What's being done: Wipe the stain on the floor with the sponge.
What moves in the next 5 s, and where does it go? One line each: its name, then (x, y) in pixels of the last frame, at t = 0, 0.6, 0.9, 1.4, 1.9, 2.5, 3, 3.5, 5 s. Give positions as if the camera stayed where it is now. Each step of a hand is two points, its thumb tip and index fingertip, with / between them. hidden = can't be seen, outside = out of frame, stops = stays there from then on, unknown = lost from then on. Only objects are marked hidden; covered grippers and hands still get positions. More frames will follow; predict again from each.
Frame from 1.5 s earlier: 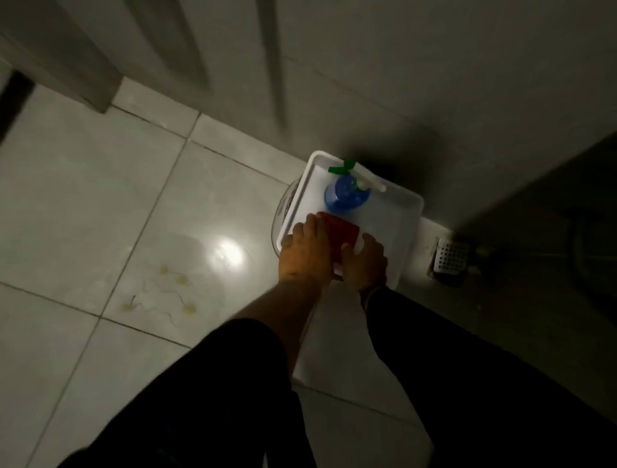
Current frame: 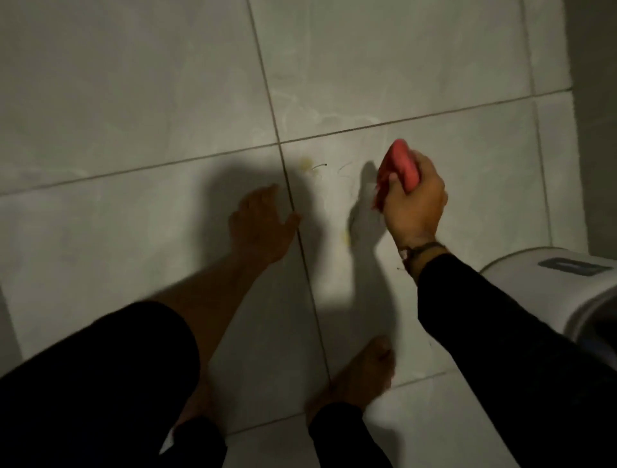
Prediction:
red sponge: (397, 172) (316, 193) (310, 157) (336, 214) (380, 205) (411, 194) (305, 148) (352, 136) (389, 182)
left hand: (294, 212)/(268, 185) (264, 219)/(246, 184) (264, 219)/(246, 185) (263, 221)/(245, 185) (264, 220)/(246, 185) (263, 220)/(247, 184) (263, 220)/(247, 186) (263, 221)/(247, 186) (299, 209)/(276, 190)
right hand: (389, 178)/(401, 153) (305, 218)/(308, 187) (292, 174)/(296, 140) (320, 234)/(330, 206) (362, 215)/(375, 189) (393, 206)/(412, 185) (300, 162)/(305, 133) (331, 147)/(345, 122) (379, 191)/(376, 186)

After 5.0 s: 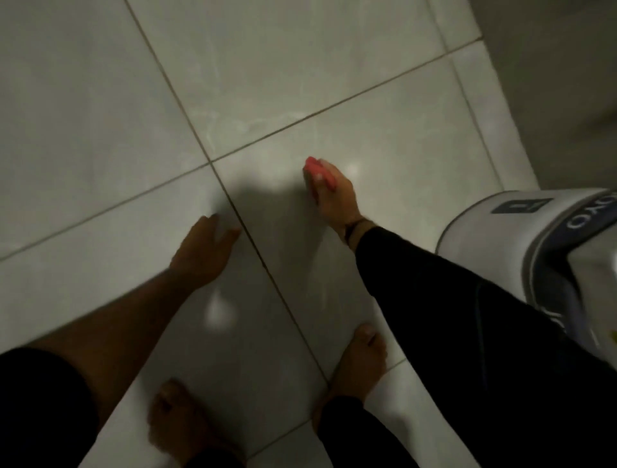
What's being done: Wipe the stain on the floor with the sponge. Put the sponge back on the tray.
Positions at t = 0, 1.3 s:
red sponge: (321, 174) outside
left hand: (240, 224)/(217, 211) outside
right hand: (313, 186)/(312, 181) outside

